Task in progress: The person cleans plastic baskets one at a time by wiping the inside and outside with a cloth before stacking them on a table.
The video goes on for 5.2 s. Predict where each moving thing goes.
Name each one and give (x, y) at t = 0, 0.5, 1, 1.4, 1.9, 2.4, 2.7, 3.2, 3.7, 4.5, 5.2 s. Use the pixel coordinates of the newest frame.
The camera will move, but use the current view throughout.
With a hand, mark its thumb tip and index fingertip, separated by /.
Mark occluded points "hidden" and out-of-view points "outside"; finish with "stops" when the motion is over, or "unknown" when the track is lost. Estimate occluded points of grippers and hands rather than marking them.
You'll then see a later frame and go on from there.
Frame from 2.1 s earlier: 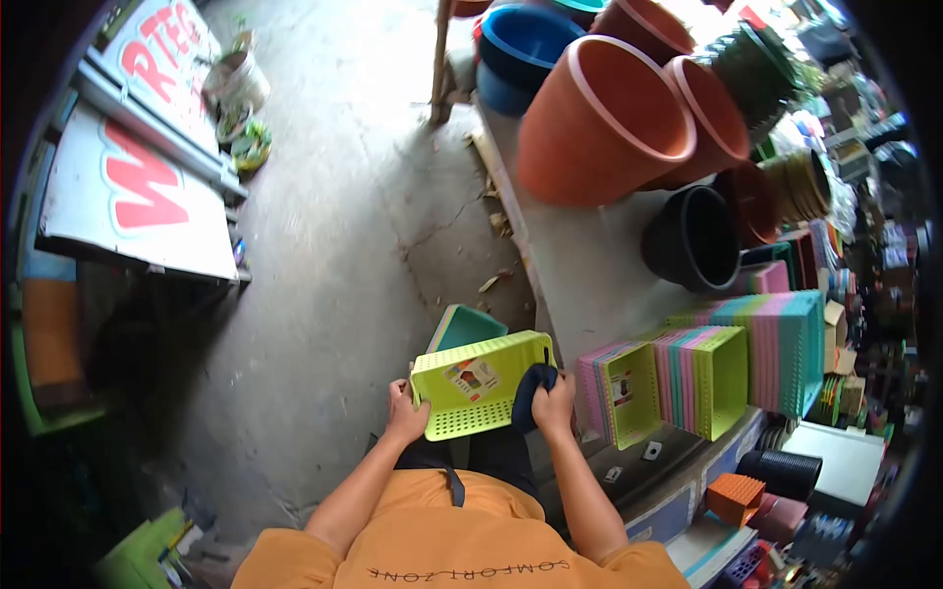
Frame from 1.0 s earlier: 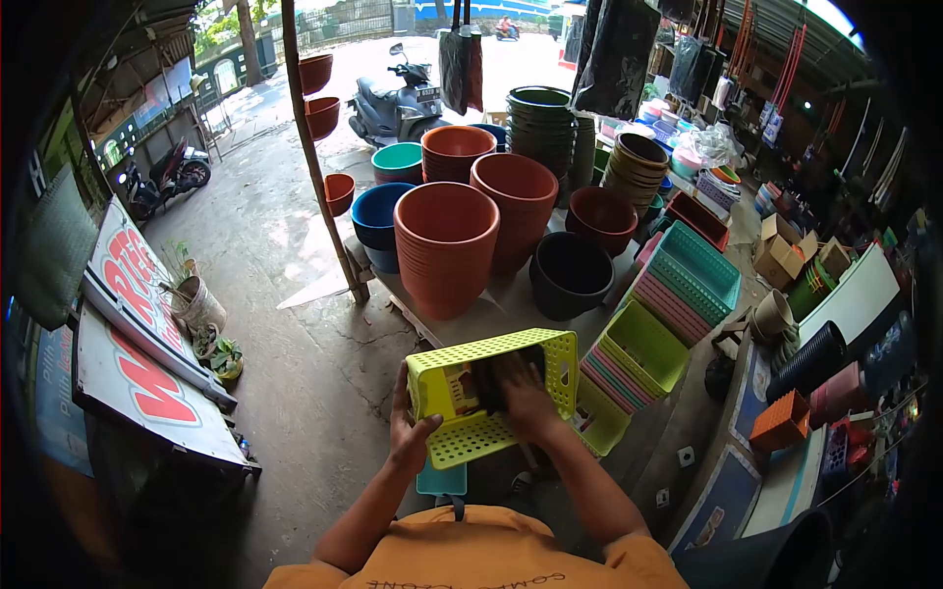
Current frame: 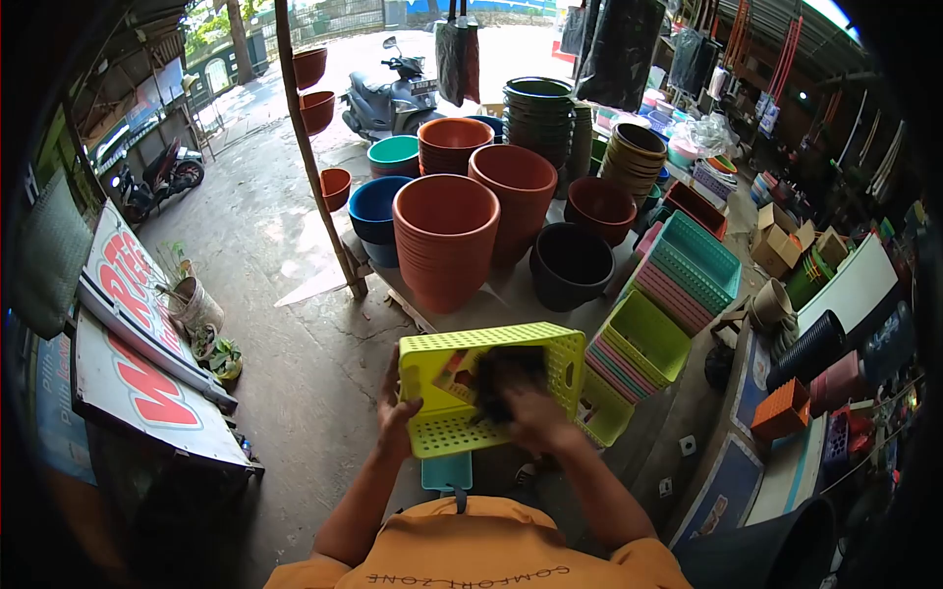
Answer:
lime green plastic basket: (489, 389) (501, 384) (506, 381) (491, 395) (455, 395) (472, 412) (436, 436) (464, 414) (454, 434) (445, 422) (476, 383)
dark blue cloth: (508, 378) (457, 417) (456, 395) (459, 375) (496, 404) (447, 464) (454, 430) (421, 422) (521, 380) (452, 407) (505, 405)
left hand: (421, 404)/(403, 347) (437, 404)/(412, 348) (437, 399)/(418, 362) (422, 396)/(413, 365) (400, 395)/(383, 366) (404, 414)/(397, 398) (434, 452)/(411, 444) (381, 417)/(396, 424) (388, 429)/(392, 443) (406, 378)/(435, 383) (404, 398)/(430, 389)
right hand: (501, 426)/(493, 380) (446, 439)/(447, 429) (480, 368)/(450, 372) (481, 400)/(458, 374) (492, 427)/(490, 421) (465, 470)/(450, 462) (466, 446)/(446, 428) (433, 469)/(410, 416) (511, 397)/(521, 378) (432, 455)/(426, 406) (459, 450)/(492, 406)

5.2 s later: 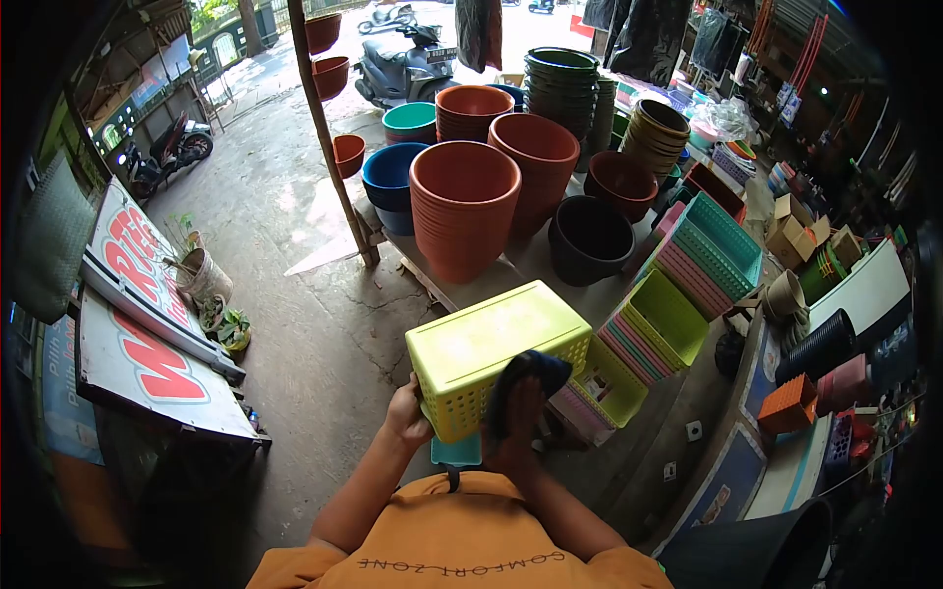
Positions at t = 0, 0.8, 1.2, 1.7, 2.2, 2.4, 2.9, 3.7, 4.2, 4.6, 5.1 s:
lime green plastic basket: (495, 358) (494, 407) (486, 423) (475, 411) (477, 393) (482, 395) (560, 403) (611, 380) stops
dark blue cloth: (526, 383) (583, 367) (504, 385) (548, 375) (502, 445) (552, 432) (580, 421) (651, 417) (636, 425) (644, 424) (585, 404)
left hand: (419, 372)/(447, 363) (404, 375)/(433, 384) (419, 383)/(447, 389) (395, 381)/(431, 379) (407, 383)/(435, 382) (447, 384)/(460, 389) (578, 411)/(572, 410) (572, 360)/(565, 353) (568, 368)/(566, 349) (558, 382)/(551, 368) (489, 440)/(484, 438)
right hand: (476, 429)/(514, 384) (586, 358)/(562, 372) (479, 419)/(501, 370) (521, 408)/(544, 369) (507, 471)/(512, 442) (576, 424)/(559, 413) (561, 432)/(582, 404) (643, 408)/(645, 415) (630, 417)/(637, 419) (640, 415)/(645, 419) (589, 398)/(580, 398)

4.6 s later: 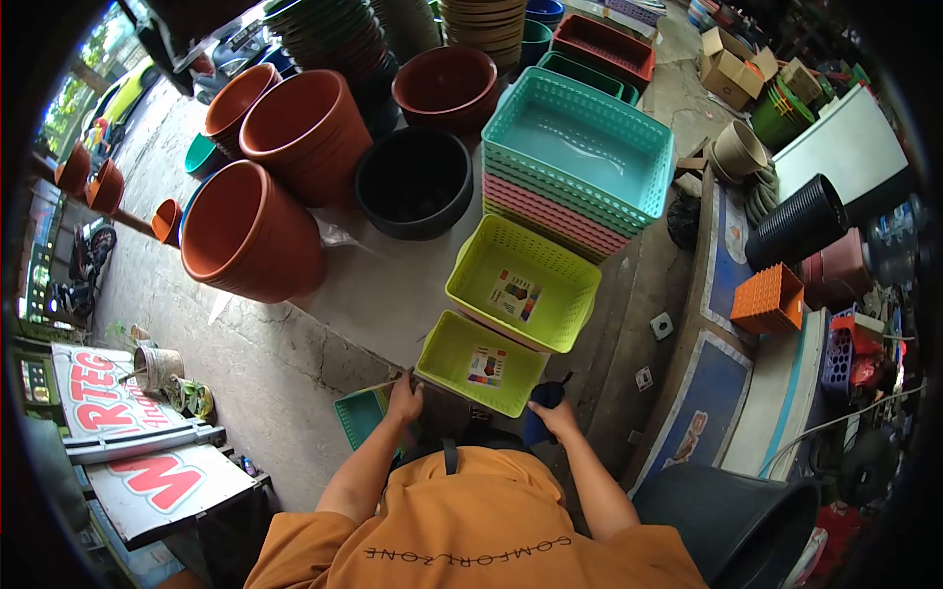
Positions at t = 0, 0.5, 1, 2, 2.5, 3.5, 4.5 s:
dark blue cloth: (542, 408) (438, 426) (406, 445) (360, 424) (362, 477) (309, 483) (357, 506)
teal plastic basket: (364, 417) (364, 417) (364, 417) (351, 452) (313, 478) (330, 505) (355, 494)
left hand: (420, 387)/(411, 369) (383, 456)/(382, 451) (366, 489)/(366, 486) (360, 479)/(364, 479) (276, 501)/(280, 474) (288, 552)/(254, 495) (315, 538)/(285, 489)
right hand: (530, 404)/(546, 396) (437, 421)/(434, 416) (399, 437)/(406, 422) (350, 416)/(354, 398) (351, 459)/(359, 451) (332, 504)/(288, 475) (367, 535)/(354, 499)

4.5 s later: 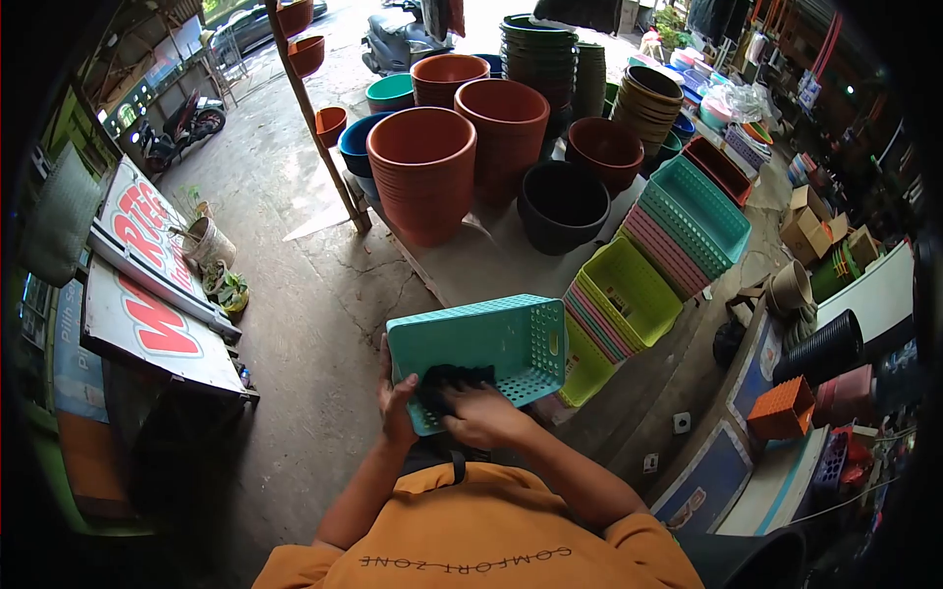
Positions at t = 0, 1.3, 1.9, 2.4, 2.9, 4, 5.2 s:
dark blue cloth: (451, 389) (452, 338) (487, 361) (489, 388) (443, 413) (479, 388) (478, 352)
teal plastic basket: (477, 361) (494, 390) (464, 381) (450, 379) (473, 364) (499, 379) (453, 410)
left hand: (415, 382)/(397, 336) (420, 380)/(441, 368) (410, 377)/(417, 364) (403, 381)/(383, 357) (408, 395)/(392, 360) (420, 382)/(404, 397) (419, 369)/(444, 366)
right hand: (446, 420)/(445, 386) (480, 369)/(443, 344) (503, 380)/(477, 364) (477, 404)/(481, 404) (429, 455)/(427, 425) (460, 446)/(462, 381) (445, 407)/(449, 356)

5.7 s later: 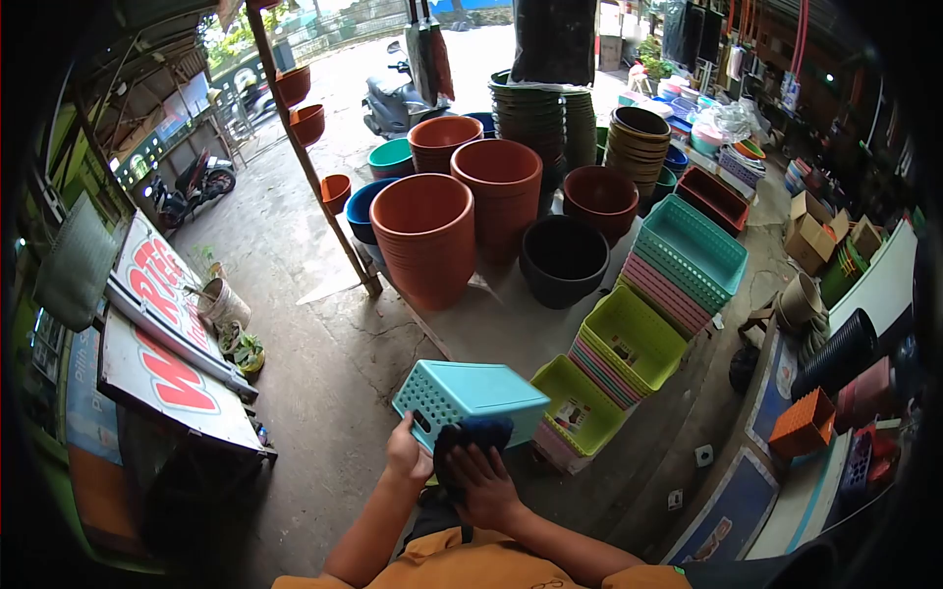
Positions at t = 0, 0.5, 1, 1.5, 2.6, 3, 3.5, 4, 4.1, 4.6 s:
dark blue cloth: (470, 448) (593, 401) (579, 391) (447, 457) (436, 476) (449, 483) (580, 487) (631, 445) (630, 441) (617, 444)
teal plastic basket: (470, 406) (500, 401) (499, 455) (504, 455) (411, 455) (401, 474) (516, 447) (584, 401) (583, 400) (575, 404)
left hand: (410, 411)/(439, 404) (433, 439)/(461, 433) (409, 438)/(443, 445) (409, 456)/(439, 452) (394, 460)/(419, 460) (422, 485)/(432, 477) (446, 444)/(446, 432) (529, 390)/(528, 380) (530, 387)/(528, 377) (534, 397)/(529, 377)
right hand: (450, 500)/(448, 457) (552, 426)/(582, 397) (590, 391)/(573, 402) (435, 506)/(426, 462) (417, 502)/(419, 467) (451, 499)/(458, 470) (564, 486)/(578, 479) (617, 442)/(629, 441) (616, 439)/(628, 438) (611, 444)/(617, 439)

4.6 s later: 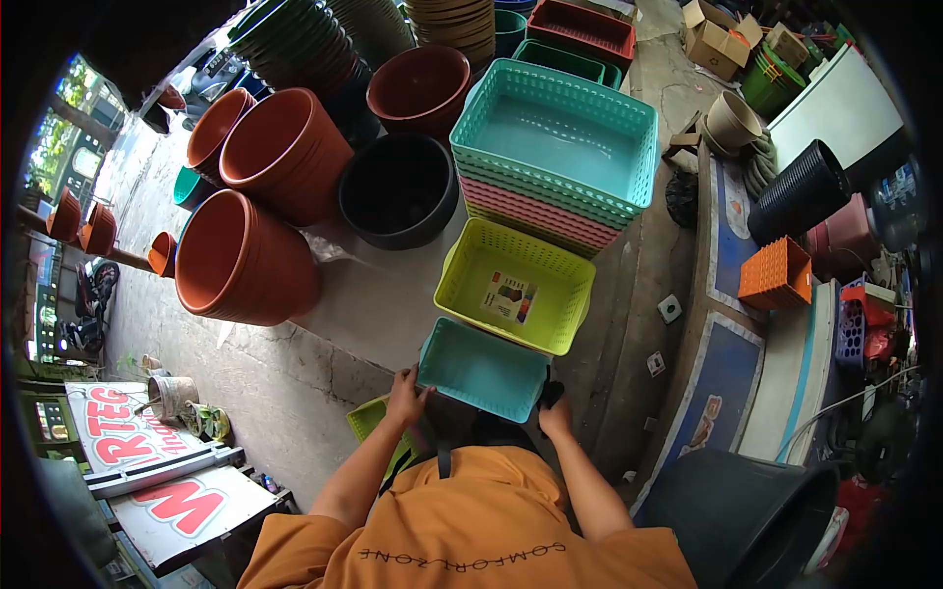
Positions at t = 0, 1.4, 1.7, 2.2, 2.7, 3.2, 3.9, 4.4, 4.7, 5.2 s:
dark blue cloth: (550, 396) (372, 431) (381, 418) (375, 426) (365, 476) (334, 496) (281, 517) (308, 474) (292, 507) (311, 526)
lime green plastic basket: (380, 433) (380, 433) (372, 447) (364, 457) (330, 488) (301, 512) (286, 550) (279, 547) stops
left hand: (431, 387)/(417, 364) (381, 487)/(388, 490) (381, 475)/(392, 474) (376, 484)/(384, 482) (329, 508)/(323, 497) (290, 527)/(276, 490) (284, 566)/(254, 516) (280, 563)/(249, 513) (271, 565)/(246, 513) (266, 565)/(242, 510)
right hand: (542, 400)/(548, 389) (375, 425)/(368, 413) (375, 412)/(367, 398) (368, 419)/(364, 405) (368, 467)/(362, 451) (338, 514)/(328, 492) (301, 530)/(265, 512) (319, 497)/(288, 465) (323, 537)/(288, 511) (330, 547)/(319, 524)

